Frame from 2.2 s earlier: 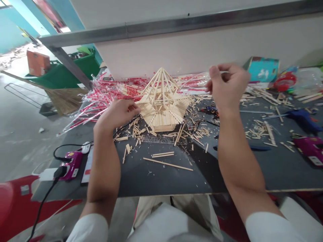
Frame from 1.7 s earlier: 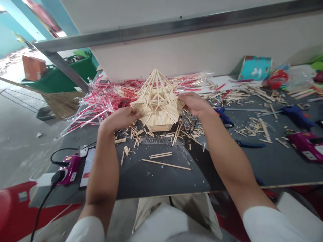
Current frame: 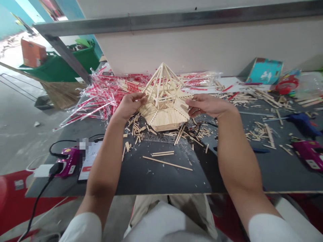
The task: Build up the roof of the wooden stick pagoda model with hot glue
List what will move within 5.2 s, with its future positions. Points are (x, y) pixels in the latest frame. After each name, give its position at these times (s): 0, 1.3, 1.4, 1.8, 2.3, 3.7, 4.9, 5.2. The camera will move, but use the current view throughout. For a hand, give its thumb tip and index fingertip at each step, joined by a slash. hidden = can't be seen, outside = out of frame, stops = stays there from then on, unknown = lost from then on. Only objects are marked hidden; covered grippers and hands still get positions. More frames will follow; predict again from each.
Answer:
blue hot glue gun with orange trigger: (224, 114) (224, 114) (224, 114) (224, 114) hidden (220, 112) (221, 106) (223, 106)
left hand: (148, 101)/(146, 96) (143, 103)/(143, 103) (143, 102)/(143, 102) (142, 101)/(141, 103) (136, 94)/(136, 96) (146, 123)/(148, 116) unknown
right hand: (184, 102)/(187, 109) (184, 148)/(186, 144) (172, 161)/(175, 156) (163, 152)/(160, 154) (199, 119)/(200, 120) (215, 116)/(225, 112) (212, 113)/(219, 112) (211, 111)/(221, 111)

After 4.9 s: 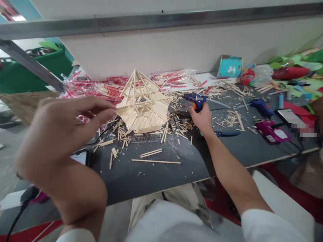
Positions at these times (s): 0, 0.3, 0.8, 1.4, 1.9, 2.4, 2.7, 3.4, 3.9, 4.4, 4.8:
wooden stick pagoda model: (141, 104) (141, 104) (141, 104) (141, 104) (141, 104) (141, 104) (141, 104) (142, 101) (142, 96) stops
blue hot glue gun with orange trigger: (197, 100) (199, 100) (205, 92) (191, 70) (190, 73) (191, 100) hidden hidden hidden (192, 103) (191, 103)
right hand: (191, 107)/(197, 106) (190, 106)/(198, 105) (197, 99)/(204, 98) (192, 81)/(192, 71) (191, 83)/(192, 75) (189, 100)/(193, 98) (173, 87)/(169, 94) (165, 95)/(167, 104) (176, 105)/(182, 107) (190, 111)/(199, 106) (188, 109)/(197, 108)

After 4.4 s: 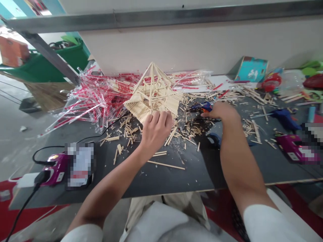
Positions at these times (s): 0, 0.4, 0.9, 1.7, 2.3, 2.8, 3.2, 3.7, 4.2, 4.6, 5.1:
blue hot glue gun with orange trigger: (204, 108) (203, 107) (203, 107) (212, 84) (204, 85) (201, 119) (193, 122) (189, 124) stops
left hand: (170, 123)/(168, 114) (171, 120)/(169, 116) (174, 122)/(170, 116) (179, 130)/(175, 136) (176, 127)/(169, 133) (177, 125)/(165, 128) (180, 122)/(166, 123) (180, 121)/(167, 122) stops
right hand: (201, 115)/(211, 111) (198, 113)/(209, 113) (201, 112)/(208, 111) (207, 95)/(214, 90) (200, 96)/(205, 87) (192, 125)/(200, 128) (186, 129)/(193, 131) (183, 130)/(189, 133) (182, 130)/(188, 134) stops

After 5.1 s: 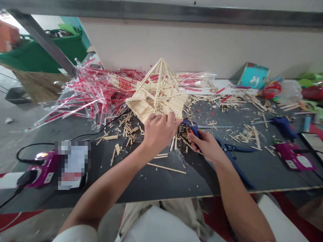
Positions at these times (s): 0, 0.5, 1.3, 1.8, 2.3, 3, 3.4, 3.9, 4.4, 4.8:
blue hot glue gun with orange trigger: (192, 128) (192, 127) (191, 126) (192, 126) (198, 124) (189, 121) stops
left hand: (186, 121)/(170, 124) (186, 122)/(171, 123) (186, 122)/(171, 123) (186, 122)/(171, 123) (185, 122)/(171, 123) (181, 121)/(171, 123) (173, 123)/(170, 120) (172, 125)/(172, 118) (172, 124)/(174, 116) (172, 123)/(175, 117)
right hand: (187, 133)/(191, 138) (187, 133)/(191, 138) (187, 133)/(192, 139) (186, 132)/(191, 139) (191, 131)/(195, 133) (187, 124)/(180, 117) (182, 123)/(178, 117) (183, 123)/(177, 116) (185, 125)/(178, 117) (185, 125)/(179, 119)

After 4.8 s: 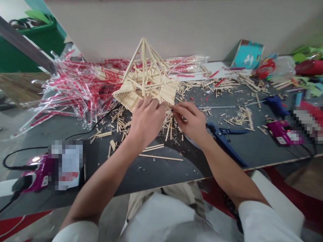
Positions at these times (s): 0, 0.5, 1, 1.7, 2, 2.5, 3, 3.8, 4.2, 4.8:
left hand: (164, 113)/(166, 106) (169, 112)/(169, 107) (170, 112)/(169, 109) (170, 112)/(168, 103) (170, 111)/(167, 103) (169, 111)/(167, 103) (168, 112)/(166, 104) (164, 112)/(167, 104) stops
right hand: (177, 113)/(170, 108) (176, 110)/(172, 107) (178, 109)/(174, 106) (176, 109)/(169, 106) (175, 110)/(168, 106) (177, 109)/(170, 105) (175, 109)/(173, 113) (168, 104)/(175, 104) stops

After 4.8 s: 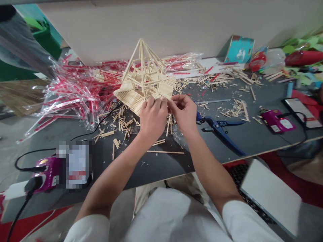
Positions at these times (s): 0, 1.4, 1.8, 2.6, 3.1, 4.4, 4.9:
blue hot glue gun with orange trigger: (199, 118) (199, 118) (199, 118) (199, 118) (199, 118) (225, 32) (211, 43)
left hand: (164, 108)/(165, 100) (164, 107)/(164, 100) (164, 108)/(164, 100) (164, 117)/(166, 110) (159, 129)/(157, 129) (132, 114)/(134, 121) (146, 117)/(146, 124)
right hand: (168, 101)/(172, 99) (167, 100)/(172, 100) (171, 103)/(173, 100) (168, 102)/(173, 100) (186, 99)/(187, 97) (212, 59)/(219, 50) (204, 65)/(211, 45)

